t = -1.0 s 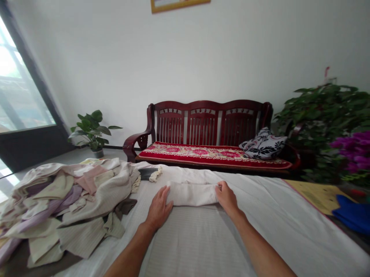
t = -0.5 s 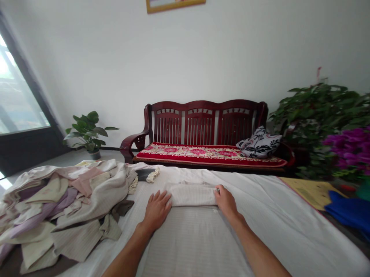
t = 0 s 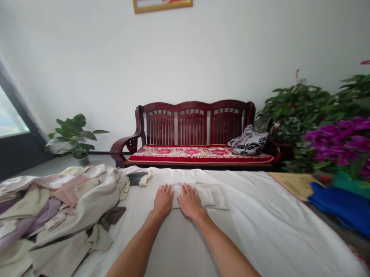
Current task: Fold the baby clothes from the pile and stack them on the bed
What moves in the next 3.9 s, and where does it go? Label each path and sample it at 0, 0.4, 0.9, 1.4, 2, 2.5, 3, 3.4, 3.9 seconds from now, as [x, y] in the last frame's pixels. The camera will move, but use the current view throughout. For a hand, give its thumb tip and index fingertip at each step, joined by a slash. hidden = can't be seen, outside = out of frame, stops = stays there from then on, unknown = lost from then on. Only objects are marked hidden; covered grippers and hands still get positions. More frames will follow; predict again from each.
white ribbed baby top: [194, 229] [191, 229] [190, 245] [194, 254] [194, 254] [194, 258] [193, 230] [192, 220] [192, 219]
left hand: [172, 190]/[171, 184] [174, 194]/[171, 185] [169, 208]/[167, 194] [170, 242]/[174, 222] outside outside [155, 242]/[150, 247] [155, 216]/[154, 223] [154, 218]/[151, 209]
right hand: [179, 194]/[181, 184] [200, 193]/[203, 184] [214, 197]/[218, 187] [217, 224]/[215, 207] outside/[249, 271] outside [233, 236]/[240, 246] [233, 217]/[235, 227] [235, 218]/[234, 219]

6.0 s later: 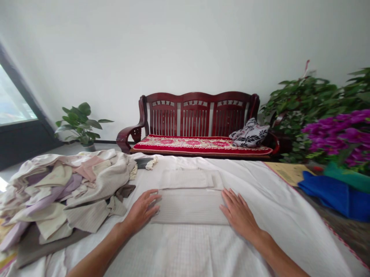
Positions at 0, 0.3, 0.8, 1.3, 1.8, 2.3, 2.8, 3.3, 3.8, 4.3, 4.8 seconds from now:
white ribbed baby top: [190, 197] [192, 197] [193, 198] [193, 189] [191, 178] [191, 179] [190, 180] [192, 180] [191, 178] [194, 176] [197, 174]
left hand: [157, 204]/[161, 197] [150, 225]/[159, 216] [149, 219]/[153, 222] [156, 193]/[155, 194] [164, 164]/[163, 164] [166, 166]/[165, 163] [182, 175]/[182, 168] [173, 170]/[174, 169] [169, 167]/[169, 166] [168, 170]/[172, 168] [173, 164]/[176, 164]
right hand: [222, 205]/[220, 193] [233, 226]/[223, 218] [242, 220]/[233, 221] [237, 199]/[232, 197] [220, 166]/[218, 164] [217, 167]/[216, 165] [193, 176]/[193, 169] [213, 172]/[210, 168] [218, 169]/[216, 167] [226, 172]/[222, 171] [231, 178]/[226, 176]

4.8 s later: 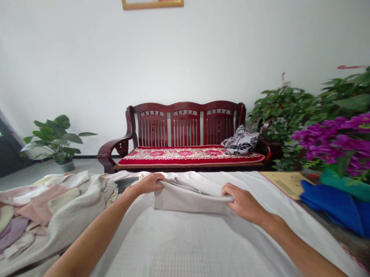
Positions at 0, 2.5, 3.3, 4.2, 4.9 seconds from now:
white ribbed baby top: [191, 196] [189, 212] [187, 223] stops
left hand: [161, 185]/[165, 185] [162, 209]/[164, 202] [135, 234]/[142, 241] [156, 220]/[155, 206] [155, 217]/[151, 221]
right hand: [231, 200]/[224, 199] [222, 197]/[218, 193] [238, 221]/[231, 226] [211, 208]/[212, 196] [197, 218]/[187, 204]

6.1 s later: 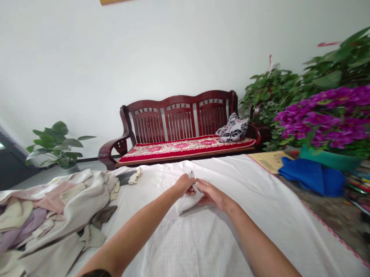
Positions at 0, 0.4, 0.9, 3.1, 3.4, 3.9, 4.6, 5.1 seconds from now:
white ribbed baby top: [191, 199] [197, 195] [200, 194] [186, 199] stops
right hand: [196, 183]/[191, 183] [203, 193]/[195, 185] [213, 188]/[208, 181] [202, 189]/[202, 182] [201, 190]/[200, 183] [198, 196]/[199, 184] [198, 196]/[198, 183] [202, 192]/[203, 182]

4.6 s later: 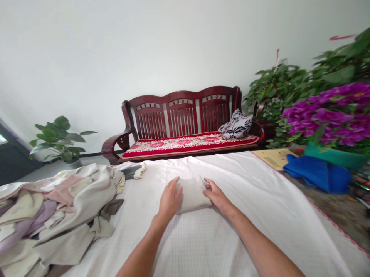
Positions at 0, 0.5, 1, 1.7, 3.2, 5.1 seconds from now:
white ribbed baby top: [193, 195] [194, 194] [195, 191] [197, 188] [201, 180] [254, 164]
left hand: [182, 189]/[180, 179] [184, 188]/[173, 179] [182, 187]/[171, 181] [185, 189]/[183, 181] [182, 187]/[180, 182] [187, 195]/[190, 192]
right hand: [203, 192]/[203, 179] [208, 188]/[208, 178] [208, 188]/[207, 179] [209, 186]/[205, 179] [214, 180]/[213, 173] [260, 158]/[266, 152]

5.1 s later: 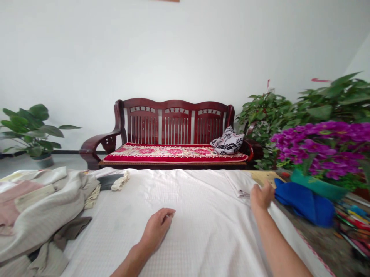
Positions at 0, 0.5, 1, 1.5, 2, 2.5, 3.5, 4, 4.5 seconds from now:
white ribbed baby top: [247, 189] [242, 183] [239, 186] stops
pink-trimmed floral baby garment: hidden hidden outside outside outside outside [144, 218] [142, 215] [151, 223]
left hand: [171, 216]/[176, 213] [169, 218]/[176, 214] [170, 217]/[175, 212] [90, 200]/[96, 188] [62, 195]/[64, 197] outside [112, 202]/[120, 196] [116, 191]/[118, 191] [140, 192]/[141, 195]
right hand: [251, 180]/[257, 174] [234, 185]/[237, 178] [203, 203]/[203, 195] [202, 204]/[202, 197] [203, 205]/[202, 198] [203, 204]/[202, 198] [203, 205]/[201, 198] [204, 205]/[201, 200] [181, 197]/[179, 187]

